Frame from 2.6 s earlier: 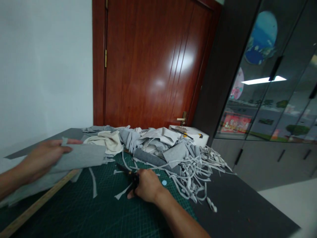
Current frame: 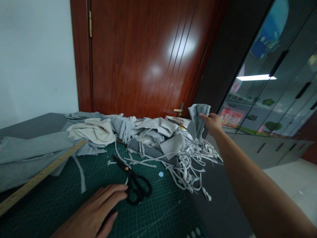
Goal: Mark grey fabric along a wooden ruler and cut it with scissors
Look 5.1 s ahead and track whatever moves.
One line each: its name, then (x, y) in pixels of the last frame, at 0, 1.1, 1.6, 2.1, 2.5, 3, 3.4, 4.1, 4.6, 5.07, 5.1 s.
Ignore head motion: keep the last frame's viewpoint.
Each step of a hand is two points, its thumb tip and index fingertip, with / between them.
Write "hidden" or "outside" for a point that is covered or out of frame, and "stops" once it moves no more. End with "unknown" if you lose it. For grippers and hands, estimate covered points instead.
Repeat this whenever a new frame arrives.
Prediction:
black scissors: (133, 178) (133, 178) (133, 178) (133, 178) (133, 178) (133, 178) (133, 178) (129, 173) (122, 168) (127, 162) (127, 162)
grey hemmed fabric panel: (199, 120) (134, 158) (109, 164) (72, 155) (117, 149) (109, 164) (121, 233) stops
left hand: (112, 214)/(127, 197) (105, 145)/(107, 151) unknown
right hand: (200, 114)/(202, 113) (146, 151)/(153, 142) (138, 174)/(155, 168) (85, 173)/(113, 126) (117, 95)/(125, 106) (161, 143)/(162, 141) (157, 200)/(148, 210) (136, 185)/(133, 181) (128, 170)/(125, 168) outside/(75, 216) outside/(80, 212)

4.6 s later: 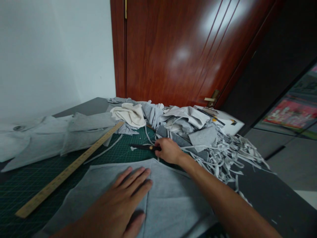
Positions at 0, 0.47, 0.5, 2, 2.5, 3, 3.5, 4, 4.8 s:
black scissors: (154, 148) (159, 144) stops
left hand: (136, 210)/(158, 185) (133, 206)/(154, 187) (133, 205)/(153, 185) (142, 200)/(153, 174) (137, 203)/(152, 174) (139, 199)/(153, 174) (142, 191)/(152, 167) (142, 188)/(149, 167) (142, 212)/(148, 166)
right hand: (157, 151)/(154, 149) (123, 199)/(122, 177) (125, 198)/(125, 175) (147, 169)/(145, 153) (127, 227)/(136, 177) (146, 212)/(135, 179) (138, 208)/(134, 174) (131, 231)/(136, 172) outside/(147, 164)

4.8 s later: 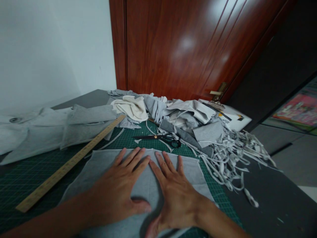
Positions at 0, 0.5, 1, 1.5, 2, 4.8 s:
left hand: (145, 207)/(150, 161) (134, 237)/(146, 165) (137, 194)/(153, 178) (137, 195)/(154, 178) (137, 194)/(154, 176) (148, 216)/(160, 177)
right hand: outside/(149, 159) outside/(148, 162) outside/(148, 163) outside/(152, 167) (160, 237)/(152, 170) (153, 183)/(145, 167)

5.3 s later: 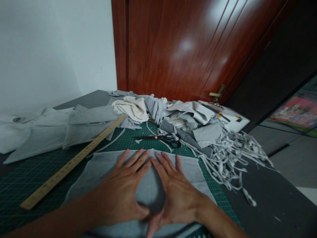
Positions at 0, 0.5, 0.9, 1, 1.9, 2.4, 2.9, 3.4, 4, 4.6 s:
wooden ruler: (81, 156) (81, 156) (81, 156) (81, 156) (130, 172) (131, 183) (135, 174) (138, 183) (142, 195) (148, 189)
left hand: (150, 219)/(153, 162) (151, 226)/(153, 163) (137, 223)/(147, 165) (128, 184)/(136, 154) (132, 173)/(144, 151) (124, 194)/(140, 169) (137, 178)/(148, 169) unknown
right hand: (144, 237)/(151, 158) outside/(148, 162) outside/(145, 164) outside/(144, 165) outside/(146, 166) outside/(146, 162) outside/(145, 160) outside/(145, 160) outside/(150, 160) outside/(151, 160)

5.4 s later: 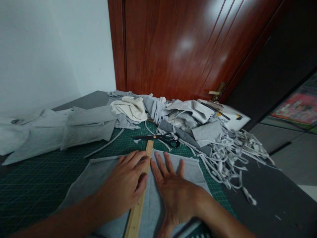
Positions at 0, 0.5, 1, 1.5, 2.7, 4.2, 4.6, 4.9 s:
wooden ruler: (141, 192) (142, 195) (143, 200) (143, 205) (145, 202) (147, 207) stops
left hand: (144, 173)/(153, 163) (146, 173)/(155, 159) (148, 172)/(155, 159) (150, 172)/(155, 157) (150, 172)/(155, 155) (152, 175)/(157, 161) stops
right hand: outside/(149, 159) outside/(150, 158) outside/(151, 159) outside/(151, 163) outside/(149, 166) outside/(152, 167) stops

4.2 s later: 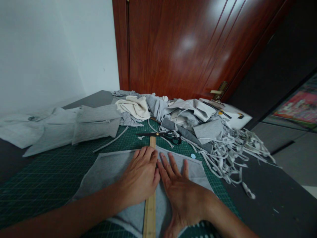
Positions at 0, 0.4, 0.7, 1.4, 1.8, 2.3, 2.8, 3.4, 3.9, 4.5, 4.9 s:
wooden ruler: (151, 198) (152, 198) (152, 198) (151, 179) stops
light blue tailor's chalk: (193, 156) (193, 156) (193, 156) (193, 156) (193, 156) (193, 156) (193, 155) (160, 141) (163, 136) (159, 141) (159, 142)
left hand: (156, 168)/(160, 156) (156, 168)/(159, 155) (156, 169)/(159, 155) (154, 187)/(160, 158) (154, 190)/(160, 157) (152, 205)/(160, 157) (156, 209)/(159, 157) (153, 213)/(159, 156) (152, 209)/(159, 156) (151, 217)/(158, 157) (156, 212)/(158, 155)
right hand: outside/(155, 161) outside/(155, 162) outside/(155, 163) outside/(156, 162) outside/(155, 161) (173, 207)/(164, 162) (194, 156)/(191, 156) (155, 139)/(159, 140) (160, 135)/(162, 136) (156, 141)/(158, 141) (158, 143)/(158, 140)

